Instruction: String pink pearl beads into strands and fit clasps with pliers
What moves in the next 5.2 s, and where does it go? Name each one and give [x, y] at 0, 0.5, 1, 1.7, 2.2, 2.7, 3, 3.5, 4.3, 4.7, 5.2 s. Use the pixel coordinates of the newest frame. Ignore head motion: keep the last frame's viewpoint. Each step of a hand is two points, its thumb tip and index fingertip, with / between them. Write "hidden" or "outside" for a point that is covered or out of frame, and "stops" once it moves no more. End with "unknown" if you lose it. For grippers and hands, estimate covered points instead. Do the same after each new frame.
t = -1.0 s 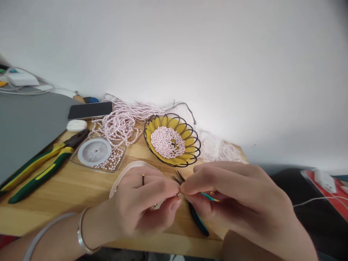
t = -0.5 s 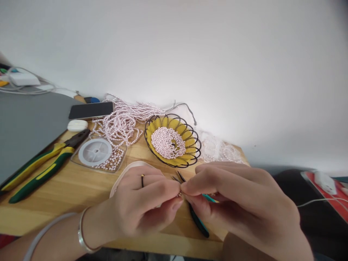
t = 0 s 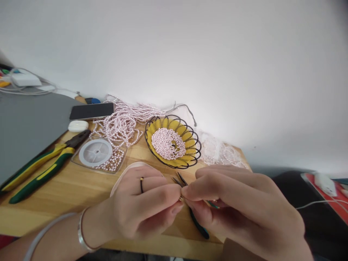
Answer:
pink pearl strand with gold spacers: [181, 199] [181, 197] [177, 190] [180, 199] [183, 204] [185, 204] [185, 204] [186, 206] [188, 208] [189, 208] [189, 205]
left hand: [181, 199]/[182, 202] [178, 197]/[181, 198] [176, 191]/[177, 193] [183, 197]/[176, 203] [185, 203]/[180, 207] [183, 204]/[181, 205] [183, 202]/[181, 204] [187, 204]/[179, 207] [188, 207]/[180, 210] [189, 205]/[183, 205] [190, 203]/[183, 205]
right hand: [188, 196]/[198, 214] [187, 194]/[193, 214] [189, 188]/[193, 204] [189, 190]/[186, 204] [192, 199]/[195, 211] [192, 200]/[206, 214] [193, 200]/[205, 211] [196, 197]/[194, 211] [195, 202]/[199, 212] [197, 202]/[202, 212] [196, 201]/[202, 211]

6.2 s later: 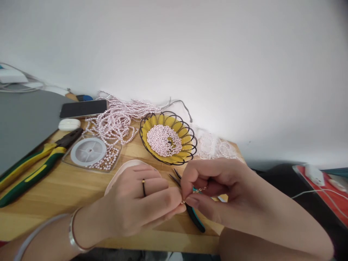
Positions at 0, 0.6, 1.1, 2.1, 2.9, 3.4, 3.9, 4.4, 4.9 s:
pink pearl strand with gold spacers: [183, 202] [182, 200] [180, 196] [180, 199] [173, 195] [169, 189] [171, 190] [168, 189] [179, 173]
left hand: [182, 200]/[173, 204] [183, 197]/[175, 198] [180, 194]/[171, 198] [179, 196]/[170, 200] [181, 196]/[174, 196] [178, 189]/[175, 190] [176, 190]/[178, 192] [176, 192]/[177, 189] [179, 186]/[181, 185]
right hand: [189, 197]/[187, 205] [188, 195]/[190, 203] [184, 193]/[188, 199] [182, 196]/[190, 203] [184, 185]/[184, 194] [186, 182]/[188, 191] [185, 183]/[185, 195] [187, 182]/[190, 193] [218, 150]/[215, 154]

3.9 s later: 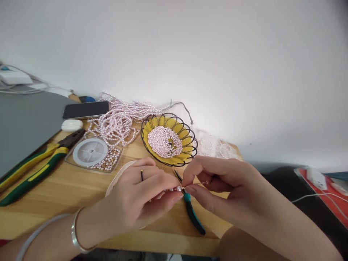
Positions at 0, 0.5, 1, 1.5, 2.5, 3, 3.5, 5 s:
pink pearl strand with gold spacers: [172, 190] [169, 189] [179, 174] [190, 173] [170, 186] [176, 186] [176, 193] [173, 191]
left hand: [177, 190]/[178, 192] [176, 193]/[178, 190] [180, 186]/[181, 186] [178, 178]/[179, 193] [171, 177]/[186, 173] [172, 182]/[178, 182] [173, 185]/[180, 190] [178, 188]/[176, 192]
right hand: [186, 183]/[185, 195] [188, 182]/[191, 193] [218, 152]/[215, 156] [245, 135]/[236, 143] [188, 169]/[188, 175] [188, 173]/[188, 179] [188, 183]/[186, 190] [177, 183]/[181, 193]

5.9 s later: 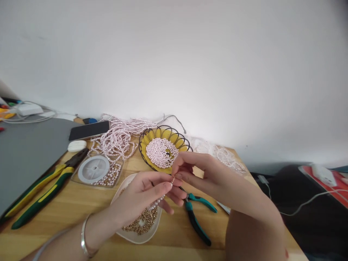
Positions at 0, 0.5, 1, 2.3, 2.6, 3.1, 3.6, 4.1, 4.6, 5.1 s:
pink pearl strand with gold spacers: [158, 202] [155, 198] [152, 207] [155, 207] [156, 207] [157, 208] [177, 194] stops
teal-handled needle-nose pliers: [190, 201] [190, 201] [197, 207] [205, 224] [205, 225] [207, 225] [214, 235] [214, 235] [208, 231] [216, 245]
left hand: [174, 183]/[182, 185] [172, 177]/[176, 175] [176, 182]/[178, 178] [177, 187]/[181, 179] [178, 190]/[182, 181] [176, 193]/[184, 185] [178, 197]/[188, 190] [181, 201]/[190, 193] [181, 200]/[188, 188] [183, 199]/[184, 184]
right hand: [179, 175]/[176, 183] [202, 203]/[198, 187] [206, 227]/[197, 205] [201, 235]/[198, 214] [200, 235]/[197, 213] [200, 235]/[194, 218] [204, 239]/[197, 231] [202, 233]/[199, 234] [197, 224]/[197, 231] [200, 233]/[195, 234]

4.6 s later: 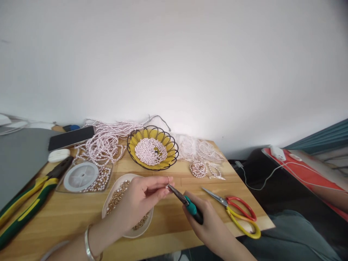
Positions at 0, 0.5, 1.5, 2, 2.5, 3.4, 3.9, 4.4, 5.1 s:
pink pearl strand with gold spacers: [166, 188] [166, 186] [166, 187] [150, 202] [152, 203] [150, 222] [144, 228] [146, 215] [140, 221]
teal-handled needle-nose pliers: [190, 207] [190, 210] [194, 210] [201, 214] [199, 216] [180, 207] [179, 210] [179, 210] [191, 196]
left hand: [170, 190]/[175, 179] [171, 188]/[171, 176] [169, 191]/[173, 178] [171, 196]/[178, 181] [172, 201]/[177, 186] [166, 197]/[170, 195] [162, 203]/[166, 198] [150, 189]/[153, 190] [149, 192]/[149, 190]
right hand: [186, 209]/[187, 215] [188, 215]/[185, 217] [193, 216]/[191, 218] [200, 222]/[197, 225] [198, 221]/[198, 226] [181, 212]/[182, 214] [181, 217]/[182, 219] [178, 214]/[179, 217] [189, 199]/[192, 191]

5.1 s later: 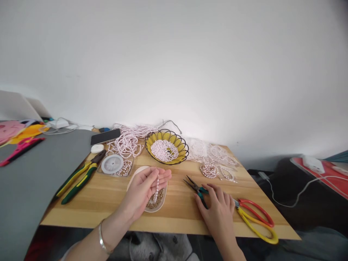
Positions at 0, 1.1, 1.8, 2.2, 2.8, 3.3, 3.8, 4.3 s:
pink pearl strand with gold spacers: [157, 190] [166, 172] [173, 178] [173, 179] [174, 182] [172, 180] [171, 178] [163, 176]
teal-handled needle-nose pliers: [201, 191] [194, 195] stops
left hand: [163, 170]/[164, 173] [129, 163]/[132, 161] [130, 172]/[134, 171] [131, 173]/[136, 172] [132, 174]/[136, 175] [133, 166]/[137, 167] [134, 163]/[137, 165] [127, 163]/[130, 162]

